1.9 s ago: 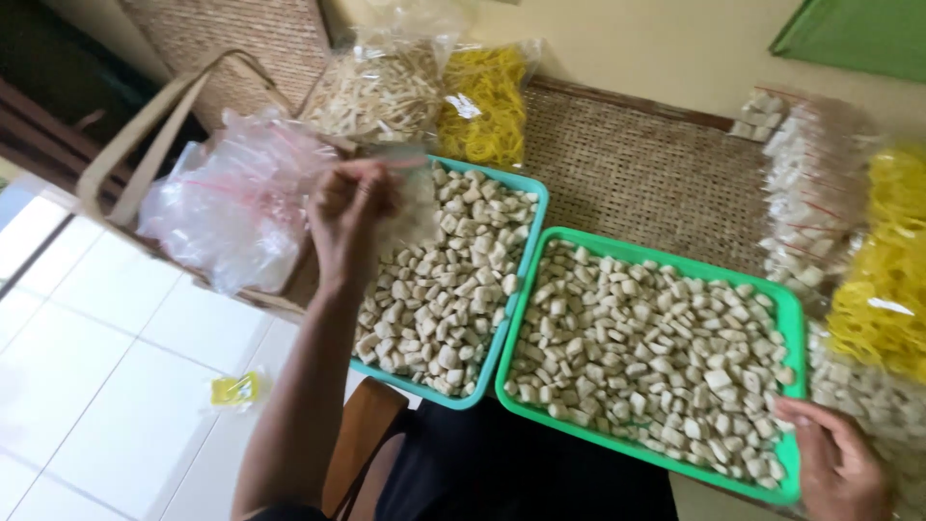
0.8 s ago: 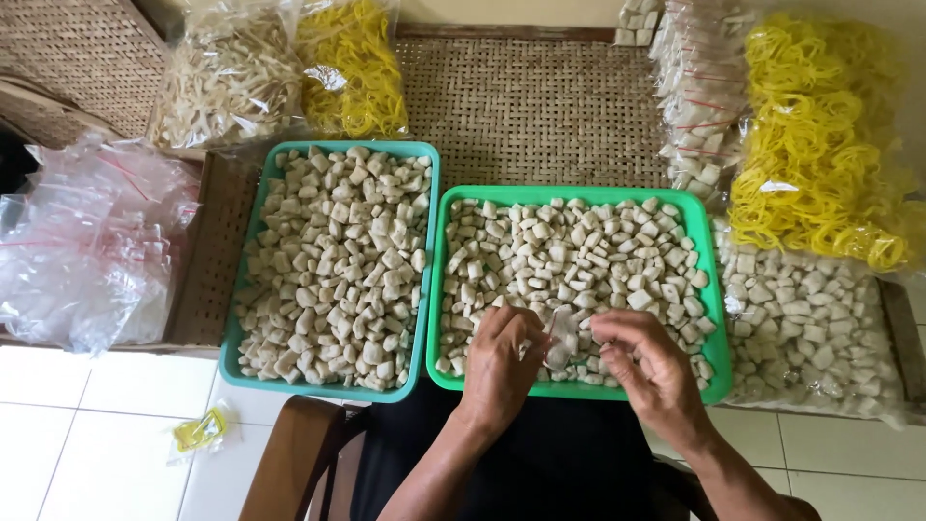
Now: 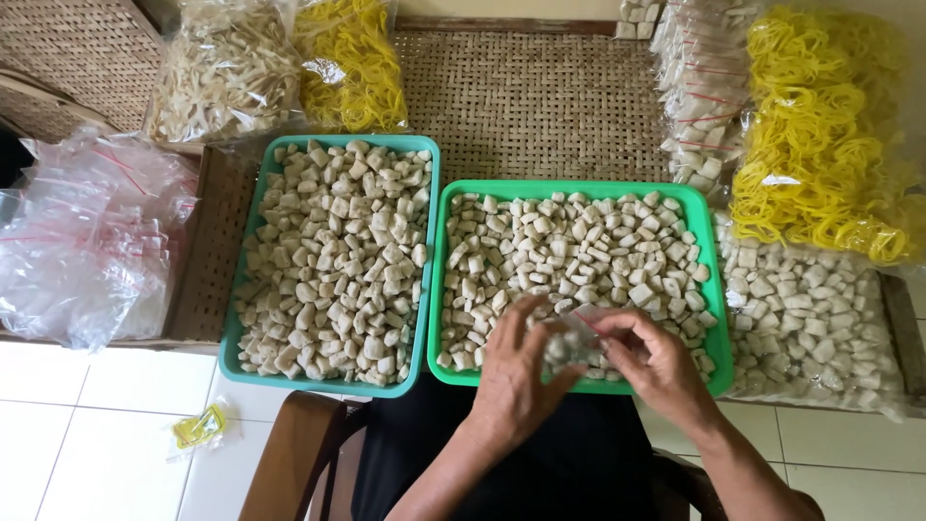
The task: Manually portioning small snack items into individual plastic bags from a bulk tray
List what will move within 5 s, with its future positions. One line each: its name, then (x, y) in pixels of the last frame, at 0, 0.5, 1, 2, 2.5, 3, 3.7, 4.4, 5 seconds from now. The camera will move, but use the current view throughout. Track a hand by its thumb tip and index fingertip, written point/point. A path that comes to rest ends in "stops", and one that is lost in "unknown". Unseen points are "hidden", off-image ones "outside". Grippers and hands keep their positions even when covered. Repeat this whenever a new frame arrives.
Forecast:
small clear zip bag with red seal: (574, 343) (571, 354) (577, 382) (538, 300) (569, 331) (555, 341) (566, 326) (577, 325) (584, 329)
left hand: (581, 366)/(562, 321) (541, 350)/(544, 306) (568, 379)/(556, 385) (521, 294)/(528, 301) (561, 301)/(569, 316) (565, 311)/(569, 312) (562, 302)/(565, 254) (555, 308)/(576, 316) (575, 336)/(576, 311)
right hand: (604, 346)/(596, 337) (601, 361)/(598, 349) (585, 368)/(571, 348) (626, 300)/(615, 285) (608, 300)/(583, 281) (600, 327)/(572, 304) (603, 332)/(585, 313) (598, 344)/(595, 341) (600, 359)/(587, 359)

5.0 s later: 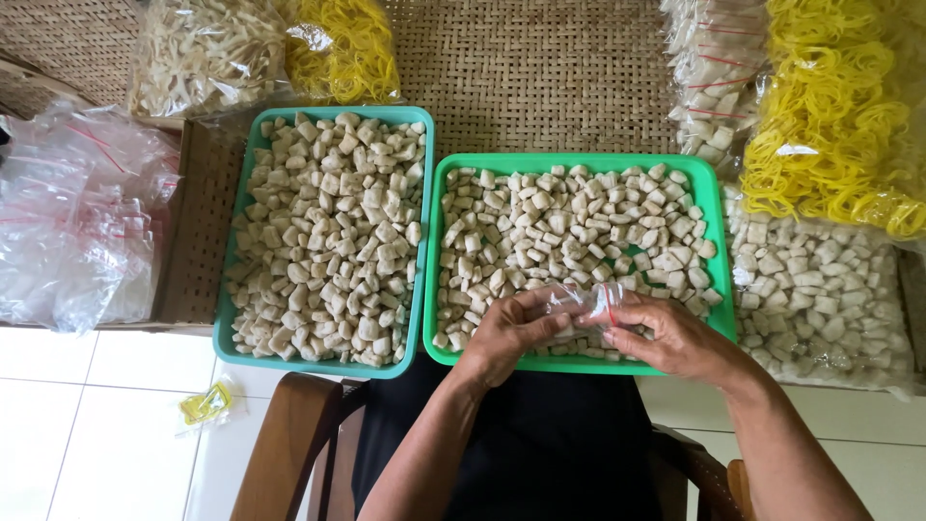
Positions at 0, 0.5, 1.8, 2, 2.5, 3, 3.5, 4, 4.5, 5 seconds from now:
small clear zip bag with red seal: (583, 310) (579, 293) (553, 285) (560, 290) (570, 305) (586, 314) (597, 327) stops
beige snack cube: (561, 324) (545, 303) (514, 299) (521, 302) (538, 312) (547, 321) (556, 328) (563, 332) stops
beige snack cube: hidden hidden (631, 279) (621, 292) (606, 302) (597, 307) (585, 335) (586, 321) (576, 314) (576, 319)
left hand: (573, 318)/(575, 292) (574, 310)/(571, 266) (525, 307)/(530, 281) (530, 314)/(536, 286) (551, 325)/(556, 290) (562, 336)/(567, 294) (574, 347)/(580, 306) (582, 349)/(588, 315) (581, 350)/(588, 317) (584, 355)/(588, 325)
right hand: (600, 341)/(586, 340) (593, 341)/(592, 343) (636, 297)/(637, 260) (626, 307)/(628, 277) (612, 303)/(615, 275) (608, 311)/(605, 276) (595, 334)/(589, 307) (595, 336)/(587, 305) (600, 331)/(596, 294) (588, 335)/(589, 307)

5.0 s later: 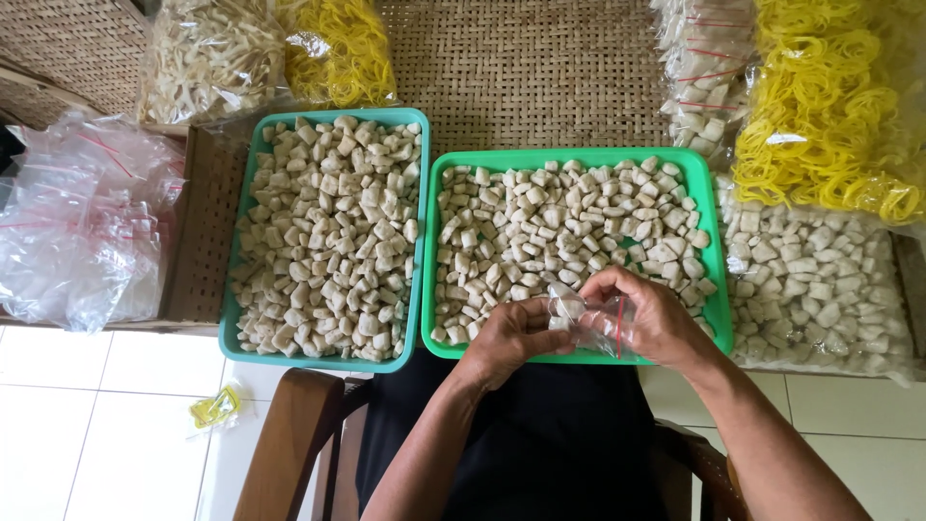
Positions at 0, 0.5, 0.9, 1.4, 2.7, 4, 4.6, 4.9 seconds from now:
small clear zip bag with red seal: (593, 320) (594, 318) (568, 280) (584, 294) (580, 298) (576, 295) (568, 289) (498, 250)
beige snack cube: (558, 324) (559, 320) (533, 294) (555, 306) (553, 312) hidden hidden hidden
beige snack cube: (570, 308) (569, 302) (535, 274) (556, 284) (547, 285) (539, 280) hidden hidden
left hand: (578, 342)/(582, 313) (576, 336)/(576, 308) (545, 304)/(545, 279) (573, 317)/(571, 286) (557, 299)/(568, 304) (545, 291)/(551, 299) (539, 293)/(550, 295) (471, 272)/(486, 253)
right hand: (583, 323)/(583, 297) (592, 319)/(595, 306) (639, 286)/(622, 275) (598, 318)/(580, 298) (592, 322)/(563, 286) (590, 329)/(564, 290) (591, 324)/(569, 308) (684, 260)/(676, 238)

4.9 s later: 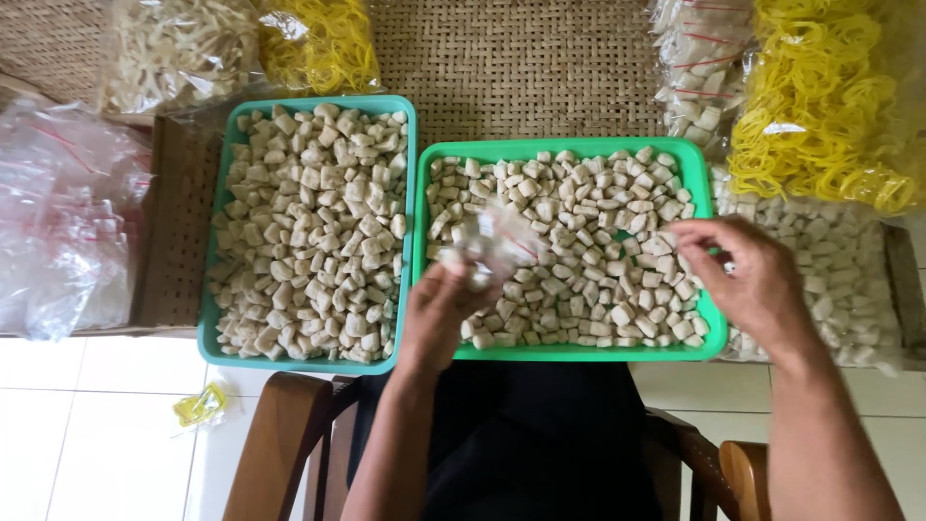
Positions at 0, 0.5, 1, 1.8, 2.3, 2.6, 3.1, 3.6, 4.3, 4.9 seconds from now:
small clear zip bag with red seal: (492, 246) (363, 221) (374, 220) (519, 267) (541, 288) (536, 285) (543, 288) (541, 279) (550, 280) (555, 285)
beige snack cube: hidden hidden (462, 236) (590, 264) (592, 264) (582, 270) (571, 276) (565, 272) (550, 280) (548, 288)
left hand: (464, 270)/(479, 248) (348, 257)/(361, 243) (352, 256)/(369, 238) (479, 281)/(499, 273) (504, 295)/(522, 288) (497, 291)/(516, 284) (519, 290)/(533, 292) (517, 280)/(535, 276) (528, 286)/(545, 279) (533, 292)/(545, 294)
right hand: (683, 254)/(675, 232) (530, 246)/(506, 230) (472, 240)/(463, 224) (610, 282)/(598, 255) (614, 275)/(625, 256) (606, 283)/(612, 263) (587, 285)/(584, 269) (583, 288)/(571, 254) (590, 291)/(574, 274) (575, 302)/(567, 286)

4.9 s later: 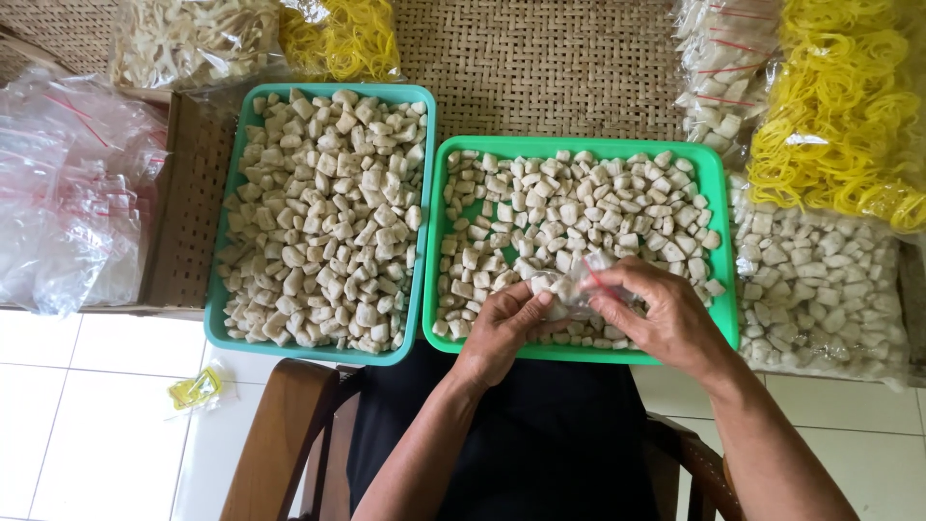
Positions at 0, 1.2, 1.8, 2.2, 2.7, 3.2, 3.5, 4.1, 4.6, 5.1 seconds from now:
small clear zip bag with red seal: (572, 287) (566, 285) (553, 279) (545, 261) (555, 267) (566, 276) stops
beige snack cube: hidden hidden hidden hidden (628, 242) (615, 264) (609, 279) (592, 276) (579, 302) (572, 303)
left hand: (550, 293)/(560, 295) (545, 285)/(555, 296) (538, 283)/(534, 276) (524, 271)/(527, 266) (531, 289)/(532, 273) (542, 298)/(541, 279) (545, 295)/(544, 278) (552, 294)/(552, 278) (553, 293)/(554, 284) (546, 282)/(548, 282)
right hand: (591, 305)/(584, 289) (580, 308)/(570, 300) (612, 298)/(600, 282) (647, 239)/(643, 219) (640, 252)/(646, 236) (628, 276)/(631, 255) (616, 285)/(611, 264) (607, 301)/(601, 263) (607, 304)/(600, 294) (603, 310)/(591, 304)

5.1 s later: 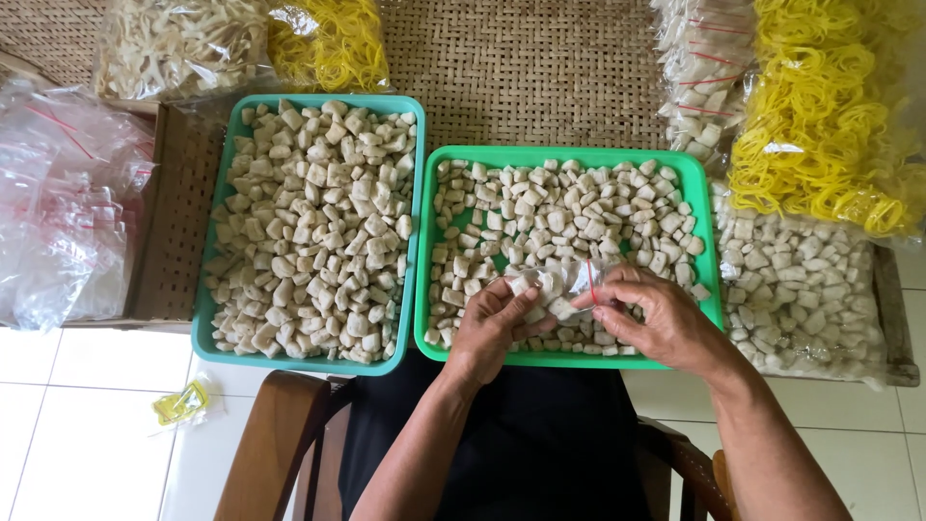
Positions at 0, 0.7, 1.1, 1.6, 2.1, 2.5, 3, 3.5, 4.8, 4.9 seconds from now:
small clear zip bag with red seal: (558, 288) (557, 292) (552, 289) (507, 262) (515, 268) (542, 288) (553, 297) (548, 291) (504, 271) (507, 270)
beige snack cube: (563, 308) (562, 308) (555, 311) (511, 280) (519, 287) (544, 306) (559, 313) (555, 310) hidden hidden
beige snack cube: hidden hidden hidden hidden hidden (603, 274) (582, 289) (570, 291) (520, 279) (525, 280)
left hand: (538, 287)/(539, 288) (548, 297)/(550, 310) (546, 298)/(536, 313) (502, 293)/(506, 277) (518, 294)/(516, 287) (543, 312)/(537, 297) (551, 325)/(546, 314) (541, 293)/(550, 286) (485, 263)/(492, 281) (492, 266)/(501, 280)
right hand: (594, 315)/(582, 309) (585, 315)/(578, 311) (590, 323)/(580, 319) (680, 269)/(681, 234) (650, 271)/(641, 258) (618, 287)/(623, 263) (598, 292)/(597, 281) (592, 309)/(578, 281) (558, 224)/(553, 208) (554, 227)/(551, 212)

